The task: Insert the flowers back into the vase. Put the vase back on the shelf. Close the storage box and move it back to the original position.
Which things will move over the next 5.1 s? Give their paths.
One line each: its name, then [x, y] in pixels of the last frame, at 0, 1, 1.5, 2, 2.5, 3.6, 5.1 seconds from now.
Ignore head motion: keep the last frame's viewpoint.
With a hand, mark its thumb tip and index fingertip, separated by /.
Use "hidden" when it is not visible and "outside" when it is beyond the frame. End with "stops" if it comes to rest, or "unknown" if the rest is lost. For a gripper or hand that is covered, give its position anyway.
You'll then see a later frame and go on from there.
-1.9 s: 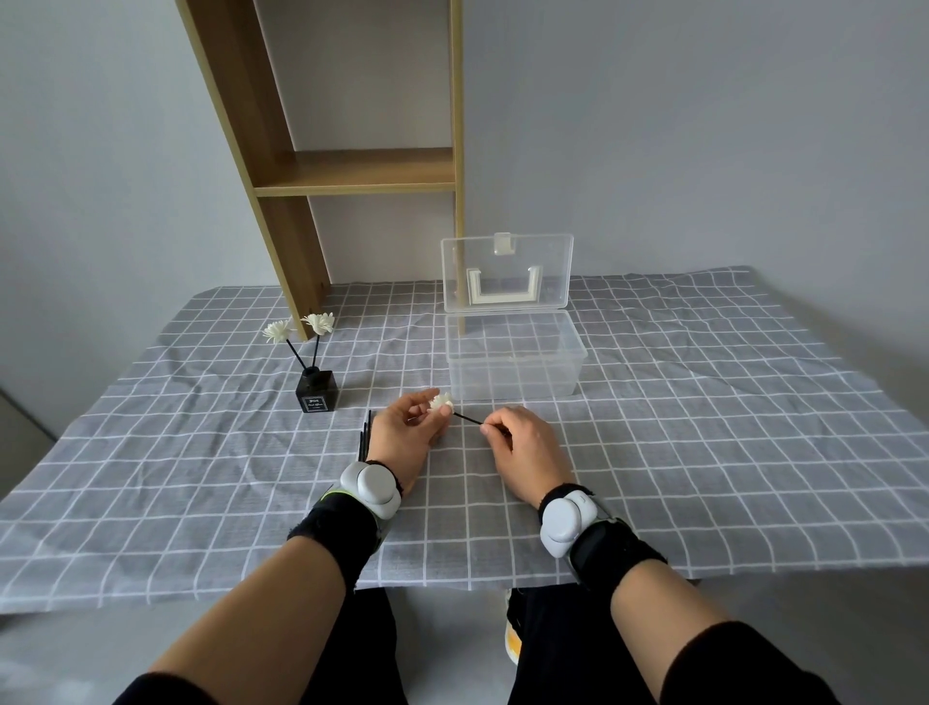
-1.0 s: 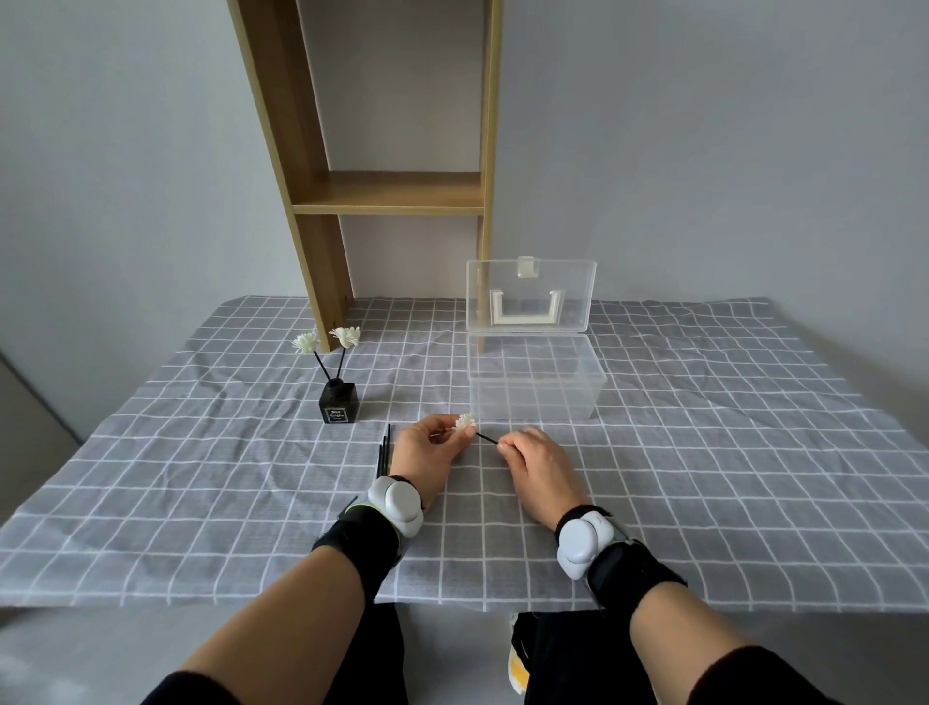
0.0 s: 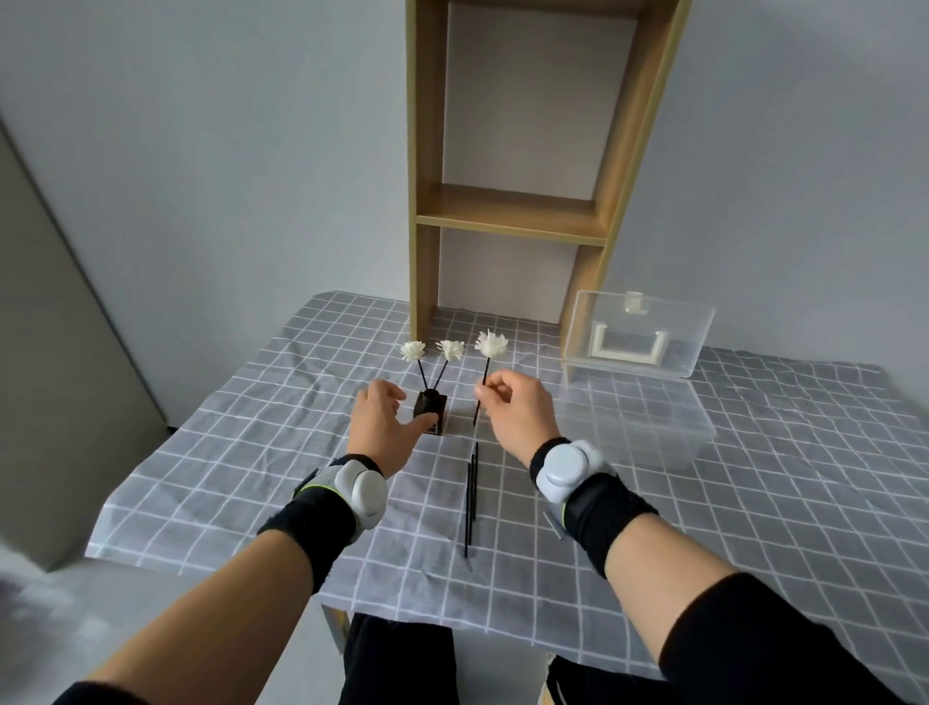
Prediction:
white flower on black stem: [486, 369] [445, 365] [454, 369] [488, 324] [518, 171] [535, 137] [539, 138]
black square vase with flowers: [430, 411] [426, 407] [434, 405] [464, 371] [497, 228] [516, 185] [517, 191]
left hand: [433, 418]/[401, 400] [438, 423]/[431, 392] [442, 420]/[438, 393] [476, 384]/[465, 357] [510, 234]/[497, 213] [521, 201]/[498, 162] [478, 484]/[468, 475]
right hand: [481, 387]/[483, 396] [431, 384]/[436, 392] [452, 403]/[462, 391] [494, 396]/[490, 383] [535, 249]/[528, 235] [551, 203]/[551, 211] [529, 481]/[517, 473]

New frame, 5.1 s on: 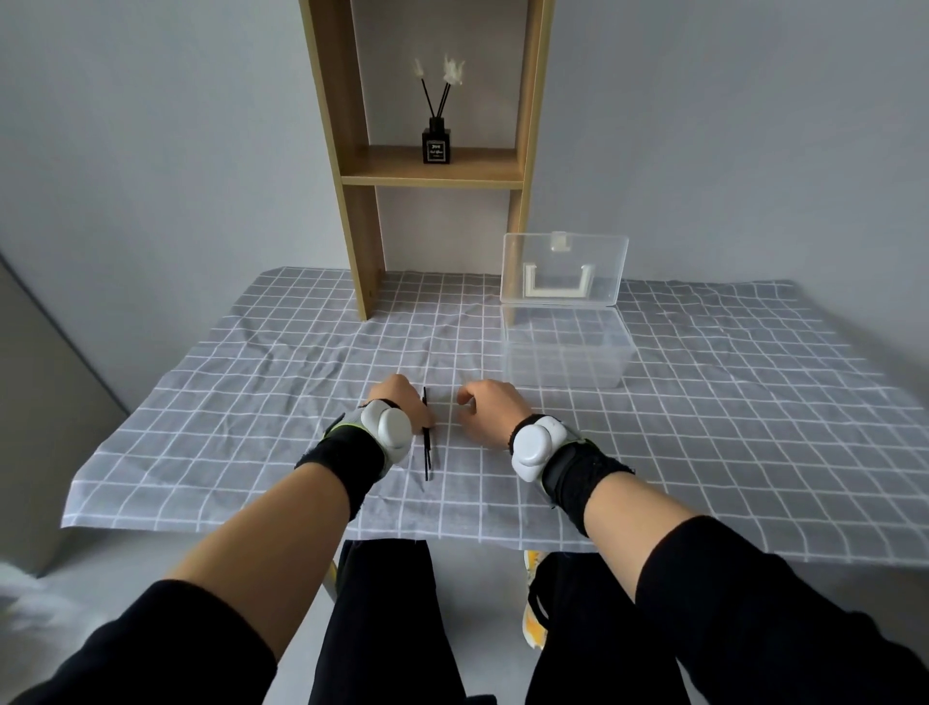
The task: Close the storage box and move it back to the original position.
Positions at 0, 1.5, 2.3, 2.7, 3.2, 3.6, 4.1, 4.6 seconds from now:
bunch of black reed sticks: [427, 433] [523, 318] [546, 355] stops
left hand: [428, 420]/[417, 413] [538, 306]/[517, 301] [532, 256]/[522, 230] [535, 272]/[527, 249] [523, 327]/[528, 318] [512, 336]/[523, 330] [517, 339]/[524, 329] [547, 346]/[534, 308]
right hand: [472, 410]/[462, 406] [554, 317]/[553, 336] [575, 311]/[582, 315] [617, 252]/[635, 251] [585, 291]/[597, 301] [563, 338]/[579, 332] [565, 351]/[581, 339] [561, 357]/[598, 311]

